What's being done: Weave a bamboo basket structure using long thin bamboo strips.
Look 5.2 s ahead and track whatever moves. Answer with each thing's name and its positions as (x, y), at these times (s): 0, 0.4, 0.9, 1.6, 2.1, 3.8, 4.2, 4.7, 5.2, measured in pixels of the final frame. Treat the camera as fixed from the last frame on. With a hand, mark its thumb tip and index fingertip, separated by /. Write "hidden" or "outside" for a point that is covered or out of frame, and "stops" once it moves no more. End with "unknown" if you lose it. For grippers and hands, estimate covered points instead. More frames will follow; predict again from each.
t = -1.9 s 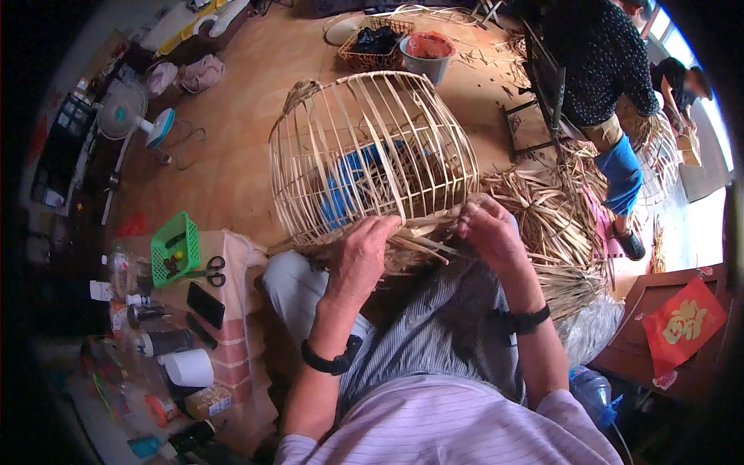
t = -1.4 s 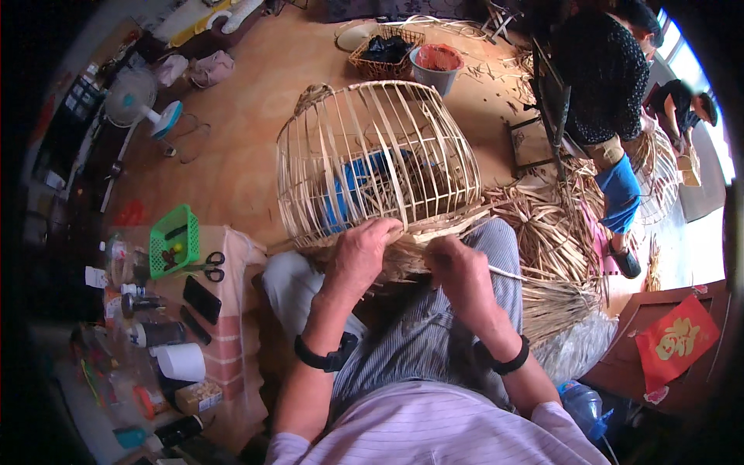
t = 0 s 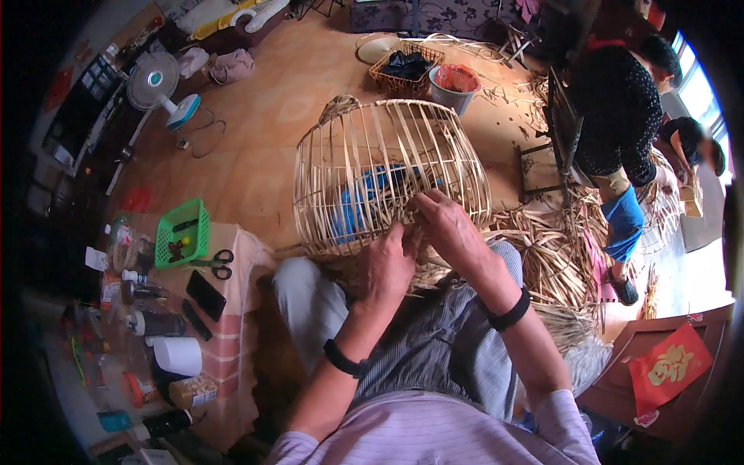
flat dried weaving strip: hidden hidden hidden (460, 236) (461, 237) (466, 192) (434, 161) (419, 152) (430, 169)
left hand: (412, 237)/(406, 232) (410, 239)/(404, 233) (399, 247)/(415, 231) (415, 247)/(422, 235) (415, 244)/(421, 235) (422, 243)/(415, 238) (423, 241)/(416, 242) (421, 237)/(417, 240) (419, 234)/(412, 241)
right hand: (422, 218)/(418, 209) (427, 230)/(429, 216) (444, 248)/(449, 234) (455, 262)/(456, 249) (441, 295)/(442, 287) (437, 217)/(437, 219) (421, 177)/(424, 185) (415, 185)/(418, 184) (437, 191)/(440, 179)

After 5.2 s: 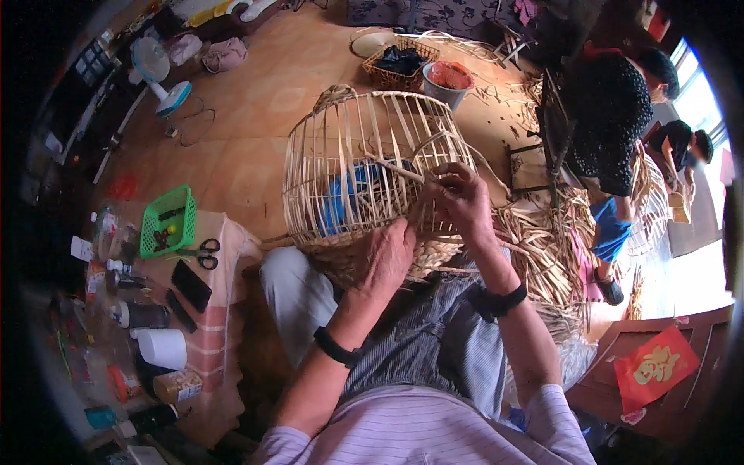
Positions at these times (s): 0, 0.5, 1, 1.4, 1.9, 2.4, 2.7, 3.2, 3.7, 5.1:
bamboo basket frame: (381, 181) (392, 181) (394, 182) (392, 182) (389, 186) (382, 181) (383, 183) (398, 183) (393, 183) (389, 181)
flat dried weaving strip: (424, 163) (435, 220) (436, 189) (406, 187) (441, 207) (466, 218) (465, 230) (474, 249) (465, 245) (467, 190)
left hand: (411, 227)/(403, 233) (416, 235)/(410, 230) (391, 241)/(409, 225) (398, 239)/(426, 217) (394, 242)/(431, 223) (413, 242)/(433, 220) (414, 236)/(432, 220) (412, 237)/(421, 228) (417, 237)/(424, 231) (420, 246)/(418, 228)
right hand: (430, 184)/(434, 173) (460, 253)/(466, 255) (493, 207)/(481, 225) (477, 229)/(472, 264) (532, 250)/(508, 241) (553, 264)/(548, 257) (529, 265)/(517, 262) (473, 284)/(482, 274) (446, 268)/(452, 260) (454, 197)/(446, 203)

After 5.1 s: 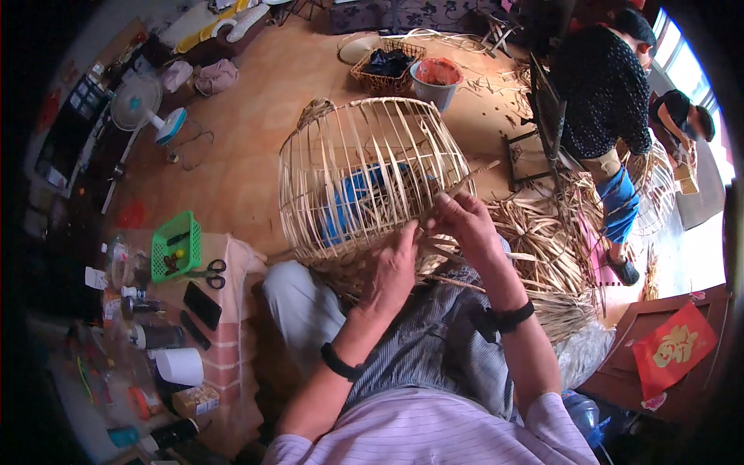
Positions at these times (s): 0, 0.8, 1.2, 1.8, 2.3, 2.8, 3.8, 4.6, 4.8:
bamboo basket frame: (377, 188) (375, 190) (379, 188) (381, 186) (373, 188) (373, 189) (379, 185) (393, 191) (395, 191)
left hand: (415, 250)/(411, 231) (416, 254)/(414, 245) (411, 255)/(416, 242) (417, 249)/(415, 233) (428, 235)/(419, 231) (420, 238)/(417, 237) (375, 240)/(369, 240) (345, 240)/(346, 233) (337, 239)/(336, 229)
right hand: (443, 197)/(436, 204) (424, 236)/(426, 228) (426, 238)/(430, 221) (448, 228)/(457, 232) (449, 235)/(448, 231) (470, 218)/(464, 225) (400, 239)/(407, 243) (555, 277)/(552, 288) (531, 334)/(528, 340)

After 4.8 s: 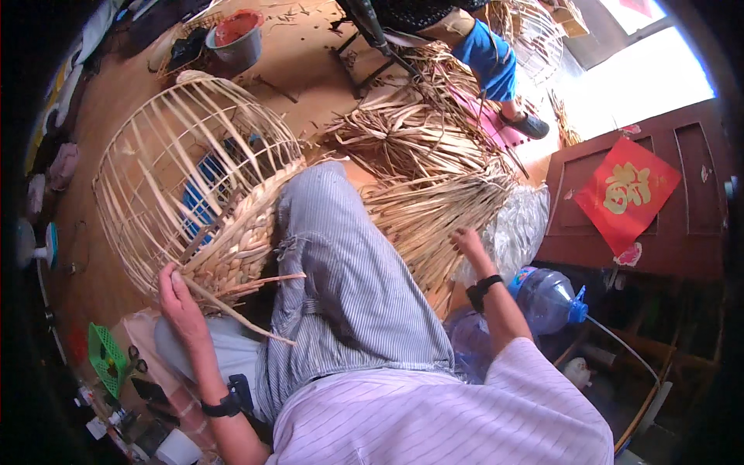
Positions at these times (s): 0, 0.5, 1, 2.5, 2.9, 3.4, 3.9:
bamboo basket frame: (200, 188) (198, 183) (199, 182) (153, 221) (154, 220) (159, 218) (164, 213)
long dried weaving strip: hidden hidden (416, 251) (286, 183) (242, 216) (245, 210) (286, 177)
left hand: (174, 275)/(173, 264) (164, 279)/(161, 267) (164, 281)/(161, 270) (194, 260)/(184, 257) (194, 262)/(185, 255) (195, 259)/(182, 249) (190, 267)/(190, 255)
right hand: (449, 232)/(449, 238) (413, 282)/(419, 275) (402, 272)/(402, 269) (205, 245)/(200, 241) (199, 255)/(198, 245) (190, 248)/(199, 256) (231, 234)/(221, 225)

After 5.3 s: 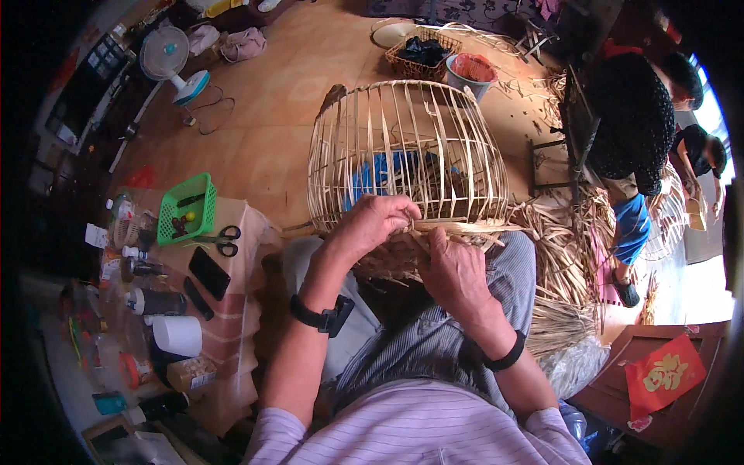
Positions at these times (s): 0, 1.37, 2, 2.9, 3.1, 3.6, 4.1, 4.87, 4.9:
long dried weaving strip: (467, 228) (508, 251) (489, 224) (428, 124) (419, 122) (432, 150) (418, 164) (428, 168) (428, 168)
left hand: (405, 223)/(413, 214) (409, 226)/(402, 217) (411, 227)/(406, 215) (414, 212)/(405, 207) (415, 209)/(406, 203) (416, 206)/(402, 204) (407, 214)/(402, 211) (403, 230)/(400, 218) (403, 230)/(400, 218)
right hand: (424, 255)/(436, 243) (616, 258)/(617, 234) (426, 246)/(449, 230) (418, 157)/(421, 160) (417, 161)/(419, 163) (466, 186)/(464, 185) (460, 246)/(462, 242) (484, 228)/(474, 251) (488, 226)/(475, 246)

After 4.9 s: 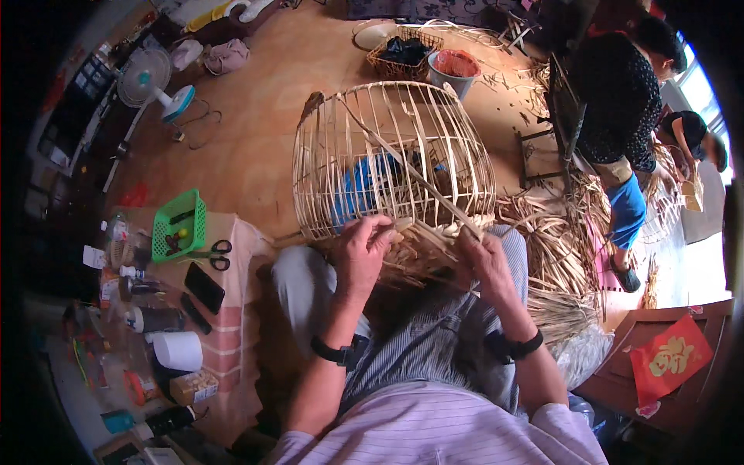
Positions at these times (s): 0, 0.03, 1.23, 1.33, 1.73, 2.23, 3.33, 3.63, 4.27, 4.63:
long dried weaving strip: (409, 169) (410, 168) (412, 166) (413, 166) (412, 164) (425, 170) (483, 232) (471, 243) (492, 191) (504, 148)
left hand: (389, 233)/(384, 221) (388, 233)/(385, 221) (397, 219)/(398, 214) (395, 219)/(398, 214) (373, 209)/(384, 194) (399, 226)/(415, 212) (400, 227)/(409, 215) (396, 242)/(411, 216) (416, 234)/(412, 219) (414, 226)/(408, 217)
right hand: (471, 226)/(463, 249) (474, 223)/(463, 244) (456, 249)/(455, 239) (453, 250)/(455, 243) (472, 251)/(475, 237) (499, 207)/(491, 226) (463, 255)/(471, 234) (450, 279)/(456, 271) (614, 224)/(591, 232) (438, 238)/(446, 215)

